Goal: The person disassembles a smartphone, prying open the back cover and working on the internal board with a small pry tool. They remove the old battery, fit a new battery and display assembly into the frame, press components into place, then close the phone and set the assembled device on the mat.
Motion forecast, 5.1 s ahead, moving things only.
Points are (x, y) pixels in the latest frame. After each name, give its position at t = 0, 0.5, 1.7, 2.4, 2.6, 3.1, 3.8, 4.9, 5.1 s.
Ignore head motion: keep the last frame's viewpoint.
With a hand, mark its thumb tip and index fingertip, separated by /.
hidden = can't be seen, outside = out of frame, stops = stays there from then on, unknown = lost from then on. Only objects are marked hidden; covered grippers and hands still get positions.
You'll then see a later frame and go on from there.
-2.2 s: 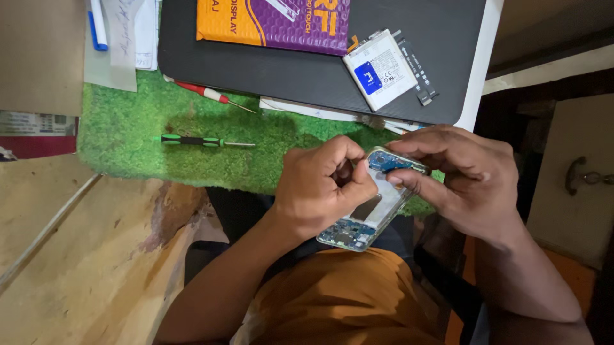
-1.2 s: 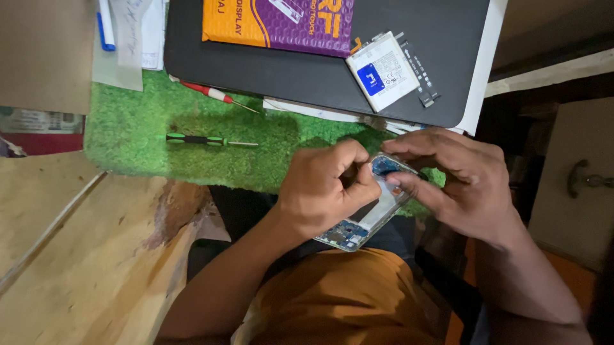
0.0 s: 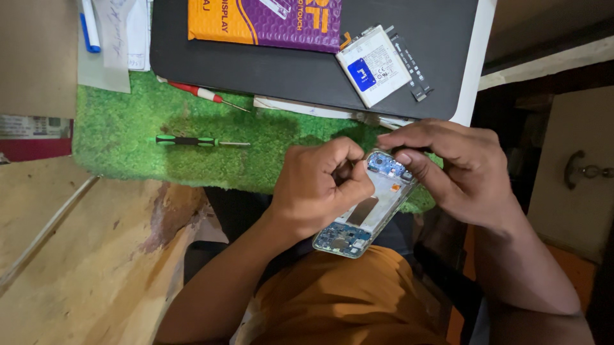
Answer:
left hand: (369, 176)/(358, 169) (370, 180)/(358, 173) (364, 170)/(357, 166) (366, 167)/(357, 162) (365, 166)/(358, 162) (365, 165)/(355, 163) (363, 164)/(369, 136) (362, 164)/(376, 135) (364, 164)/(377, 137)
right hand: (395, 156)/(385, 140) (392, 162)/(380, 150) (390, 167)/(386, 160) (390, 168)/(387, 161) (392, 170)/(388, 163) (394, 166)/(390, 155) (393, 164)/(391, 153) stops

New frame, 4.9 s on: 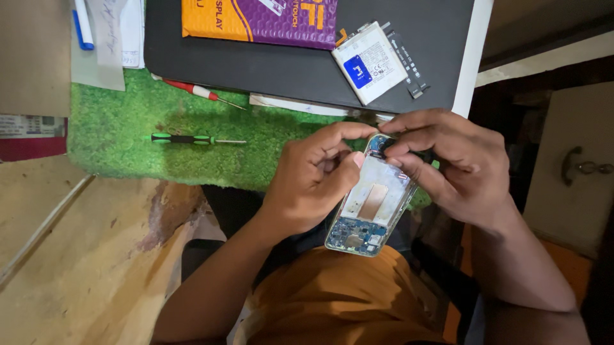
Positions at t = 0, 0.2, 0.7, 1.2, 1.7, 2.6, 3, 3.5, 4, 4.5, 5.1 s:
left hand: (359, 161)/(373, 132) (362, 161)/(374, 134) (370, 163)/(370, 157) (370, 165)/(360, 164) (366, 167)/(357, 160) (366, 172)/(365, 156) (365, 177)/(367, 162) (366, 180)/(369, 164) (372, 179)/(372, 164) (373, 180)/(370, 166) (372, 183)/(372, 170)
right hand: (394, 159)/(393, 148) (393, 161)/(392, 151) (393, 165)/(391, 154) (387, 169)/(387, 158) (401, 158)/(399, 151) (387, 175)/(393, 159) (387, 173)/(390, 161) (391, 176)/(394, 162) (389, 180)/(394, 164) (390, 184)/(394, 170) (391, 187)/(394, 172)

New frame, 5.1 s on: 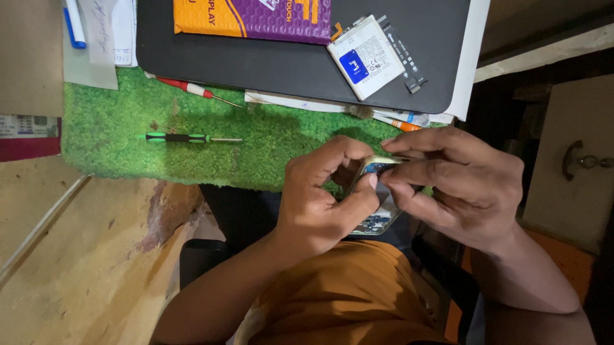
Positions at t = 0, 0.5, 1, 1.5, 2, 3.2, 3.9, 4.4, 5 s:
opened smartphone frame: (381, 196) (381, 197) (381, 197) (381, 199) (384, 201) (384, 197) (376, 184) (377, 187) (383, 184)
left hand: (371, 180)/(371, 167) (373, 181)/(373, 163) (367, 186)/(380, 156) (372, 183)/(379, 158) (374, 183)/(372, 165) (378, 181)/(370, 165) (382, 184)/(373, 163) (386, 187)/(381, 165) (381, 181)/(373, 163)
right hand: (390, 184)/(393, 169) (390, 183)/(394, 166) (398, 181)/(401, 164) (397, 184)/(401, 170) (394, 189)/(396, 174) (396, 173)/(413, 163) (399, 174)/(415, 168) (403, 177)/(427, 179) (402, 165)/(428, 156)

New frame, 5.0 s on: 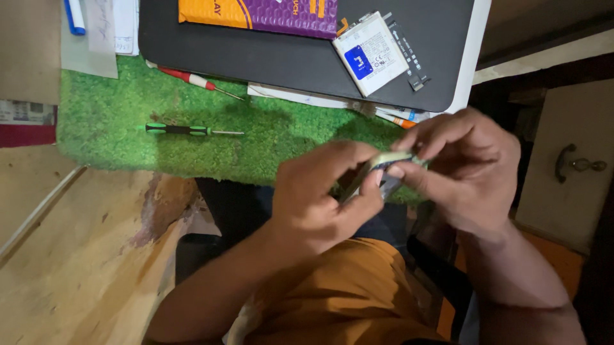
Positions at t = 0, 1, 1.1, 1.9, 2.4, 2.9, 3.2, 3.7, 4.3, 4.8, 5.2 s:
opened smartphone frame: (382, 182) (376, 186) (377, 183) (381, 188) (376, 187) (281, 101) (275, 95) (316, 89) (373, 138) (383, 162) (381, 163)
thin white antenna cable: hidden hidden hidden hidden hidden (372, 171) (359, 171) (364, 170) (410, 150) (393, 147) (387, 147)
left hand: (380, 179)/(373, 161) (365, 162)/(370, 148) (363, 160)/(367, 145) (362, 160)/(375, 135) (356, 158)/(369, 143) (273, 100)/(275, 71) (247, 79)/(248, 40) (288, 99)/(287, 59) (348, 136)/(348, 111) (354, 163)/(370, 129) (358, 161)/(366, 134)
right hand: (401, 164)/(427, 155) (395, 160)/(418, 153) (393, 161)/(415, 151) (401, 161)/(425, 154) (396, 155)/(417, 144) (399, 135)/(405, 131) (373, 179)/(374, 166) (374, 178)/(378, 174) (420, 152)/(435, 144) (400, 149)/(410, 138) (394, 148)/(407, 139)

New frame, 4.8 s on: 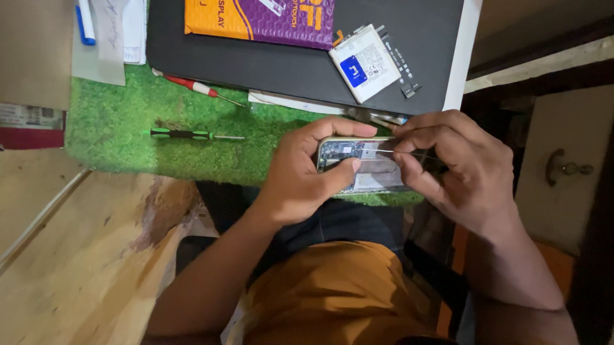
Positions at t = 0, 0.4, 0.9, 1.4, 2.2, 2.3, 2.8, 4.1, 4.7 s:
thin white antenna cable: (388, 151) (382, 151) (377, 152) (376, 155) (376, 157) (376, 157) (379, 161) (381, 168) (381, 168)
left hand: (350, 167)/(366, 135) (355, 166)/(362, 139) (357, 164)/(364, 143) (364, 165)/(368, 145) (363, 166)/(367, 150) (363, 166)/(367, 149) (362, 170)/(371, 150) (363, 175)/(371, 154) (364, 175)/(372, 155)
right hand: (394, 154)/(404, 143) (389, 152)/(401, 144) (388, 157)/(403, 148) (391, 160)/(404, 150) (388, 162)/(406, 152) (389, 162)/(406, 152) (391, 164)/(407, 155) (392, 170)/(409, 162) (391, 170)/(410, 162)

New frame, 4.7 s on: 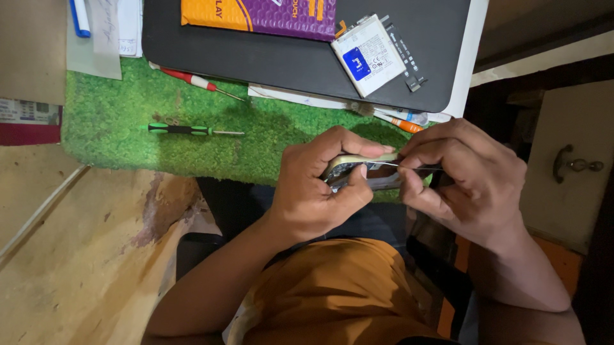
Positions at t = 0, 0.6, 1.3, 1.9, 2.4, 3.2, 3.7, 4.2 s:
left hand: (367, 171)/(376, 151) (365, 172)/(376, 152) (359, 172)/(371, 155) (361, 166)/(363, 149) (361, 168)/(358, 150) (352, 153)/(351, 137) (355, 151)/(354, 143) (356, 161)/(353, 149)
right hand: (395, 166)/(415, 158) (392, 167)/(413, 160) (388, 175)/(408, 163) (395, 167)/(409, 156) (376, 168)/(383, 140) (380, 162)/(386, 134) (380, 154)/(386, 141) (378, 157)/(376, 141)

